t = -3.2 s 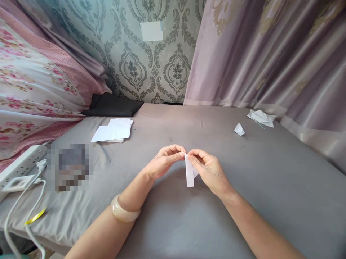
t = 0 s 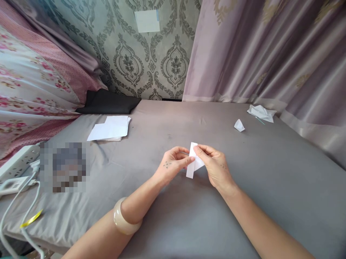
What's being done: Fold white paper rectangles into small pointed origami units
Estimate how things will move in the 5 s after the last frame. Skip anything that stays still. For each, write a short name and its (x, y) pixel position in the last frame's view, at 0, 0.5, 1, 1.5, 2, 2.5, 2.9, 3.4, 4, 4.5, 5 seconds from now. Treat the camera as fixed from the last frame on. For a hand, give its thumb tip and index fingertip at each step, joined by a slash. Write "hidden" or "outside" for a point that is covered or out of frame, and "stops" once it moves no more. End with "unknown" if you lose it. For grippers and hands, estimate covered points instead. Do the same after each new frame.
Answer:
white folded origami paper: (194, 160) (194, 163) (189, 167) (186, 169) (183, 168) (191, 166) (191, 166) (193, 171) (183, 158) (193, 155) (192, 154)
left hand: (196, 157)/(192, 154) (191, 152)/(190, 153) (187, 151)/(186, 154) (185, 153)/(185, 154) (185, 150)/(184, 154) (188, 150)/(186, 154) (188, 151)/(187, 156) (191, 152)/(189, 157) (178, 143)/(177, 147) (184, 154)/(192, 150) (190, 151)/(192, 150)
right hand: (195, 146)/(193, 147) (193, 149)/(192, 149) (188, 153)/(188, 153) (191, 156)/(185, 155) (192, 160)/(182, 154) (192, 150)/(185, 155) (189, 153)/(184, 157) (187, 155)/(189, 159) (182, 161)/(181, 164) (192, 155)/(194, 158) (199, 148)/(200, 150)

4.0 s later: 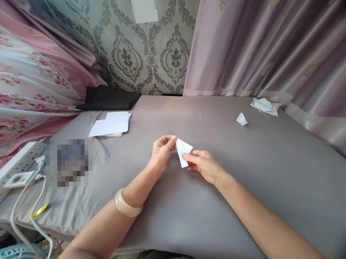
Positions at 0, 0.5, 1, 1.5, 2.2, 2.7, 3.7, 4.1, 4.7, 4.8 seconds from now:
white folded origami paper: (183, 152) (194, 149) (192, 148) (189, 148) (191, 148) (190, 149) (191, 152) (191, 153) (186, 157) (188, 155)
left hand: (178, 137)/(177, 141) (184, 148)/(192, 143) (190, 144)/(193, 144) (186, 143)/(189, 141) (189, 143)/(193, 141) (189, 142)/(192, 141) (190, 144)/(194, 142) (190, 143)/(192, 142) (186, 141)/(188, 141) (185, 140)/(187, 139)
right hand: (182, 155)/(181, 158) (193, 149)/(195, 152) (199, 142)/(201, 144) (193, 147)/(192, 149) (195, 146)/(193, 146) (194, 148)/(187, 140) (194, 145)/(189, 147) (193, 144)/(187, 146) (185, 146)/(189, 157) (185, 148)/(187, 151)

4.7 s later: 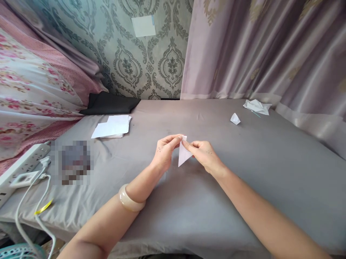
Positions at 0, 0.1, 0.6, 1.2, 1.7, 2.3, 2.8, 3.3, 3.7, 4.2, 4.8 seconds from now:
white folded origami paper: (184, 152) (185, 150) (192, 148) (190, 149) (188, 150) (186, 149) (191, 149) (190, 150) (192, 150) (189, 147) (195, 141)
left hand: (183, 137)/(185, 138) (182, 136)/(184, 136) (191, 137)/(190, 139) (189, 138)/(188, 140) (188, 139)/(187, 141) (187, 136)/(186, 138) (189, 134)/(187, 139) (190, 135)/(188, 140) (190, 136)/(189, 139) (188, 133)/(186, 136) (192, 137)/(192, 139)
right hand: (182, 142)/(186, 152) (183, 143)/(184, 147) (190, 137)/(191, 138) (189, 137)/(189, 138) (190, 139)/(188, 140) (191, 145)/(184, 139) (194, 134)/(189, 139) (189, 137)/(188, 141) (189, 136)/(189, 141) (189, 137)/(187, 139) (197, 132)/(196, 135)

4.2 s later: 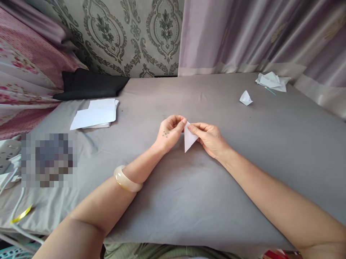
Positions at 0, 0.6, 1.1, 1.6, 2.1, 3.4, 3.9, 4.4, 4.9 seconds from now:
white folded origami paper: (190, 137) (198, 130) (199, 129) (198, 128) (192, 128) (186, 125) (186, 125) (183, 128) (188, 129)
left hand: (188, 120)/(186, 124) (194, 124)/(194, 127) (197, 126)/(197, 130) (196, 128)/(196, 128) (193, 130)/(193, 128) (186, 129)/(189, 119) (183, 129)/(187, 119) (189, 126)/(191, 118) (188, 128)/(191, 122)
right hand: (190, 125)/(187, 127) (200, 118)/(199, 121) (202, 117)/(201, 121) (200, 118)/(198, 122) (192, 126)/(190, 116) (192, 131)/(192, 139) (193, 134)/(192, 142) (194, 135)/(192, 141) (198, 118)/(189, 125)

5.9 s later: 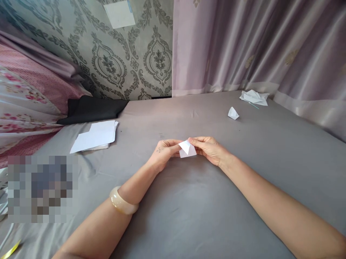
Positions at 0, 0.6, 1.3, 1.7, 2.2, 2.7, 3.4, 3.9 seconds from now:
white folded origami paper: (187, 149) (185, 144) (184, 146) (182, 143) (184, 142) (188, 139) (188, 144) (184, 149)
left hand: (185, 146)/(187, 144) (183, 140)/(183, 142) (183, 140)/(182, 144) (181, 138)/(180, 141) (184, 139)/(182, 144) (188, 143)/(187, 147) (187, 140)/(183, 150) (180, 146)/(177, 154)
right hand: (188, 139)/(185, 142) (190, 135)/(184, 141) (186, 142)/(185, 145) (186, 140)/(185, 143) (189, 140)/(188, 142) (188, 142)/(187, 142) (186, 148)/(186, 149) (186, 145)/(186, 150)

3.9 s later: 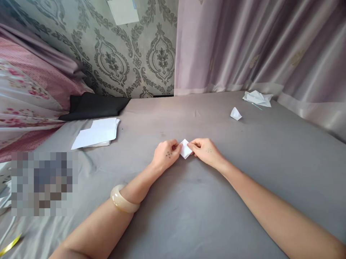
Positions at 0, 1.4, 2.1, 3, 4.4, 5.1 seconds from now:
left hand: (182, 145)/(178, 153) (177, 150)/(179, 153) (176, 148)/(177, 153) (178, 149)/(176, 152) (178, 149)/(186, 152) (169, 149)/(176, 143)
right hand: (188, 144)/(187, 150) (192, 150)/(188, 154) (193, 148)/(193, 152) (192, 149)/(193, 154) (202, 153)/(189, 152) (189, 156)/(180, 154)

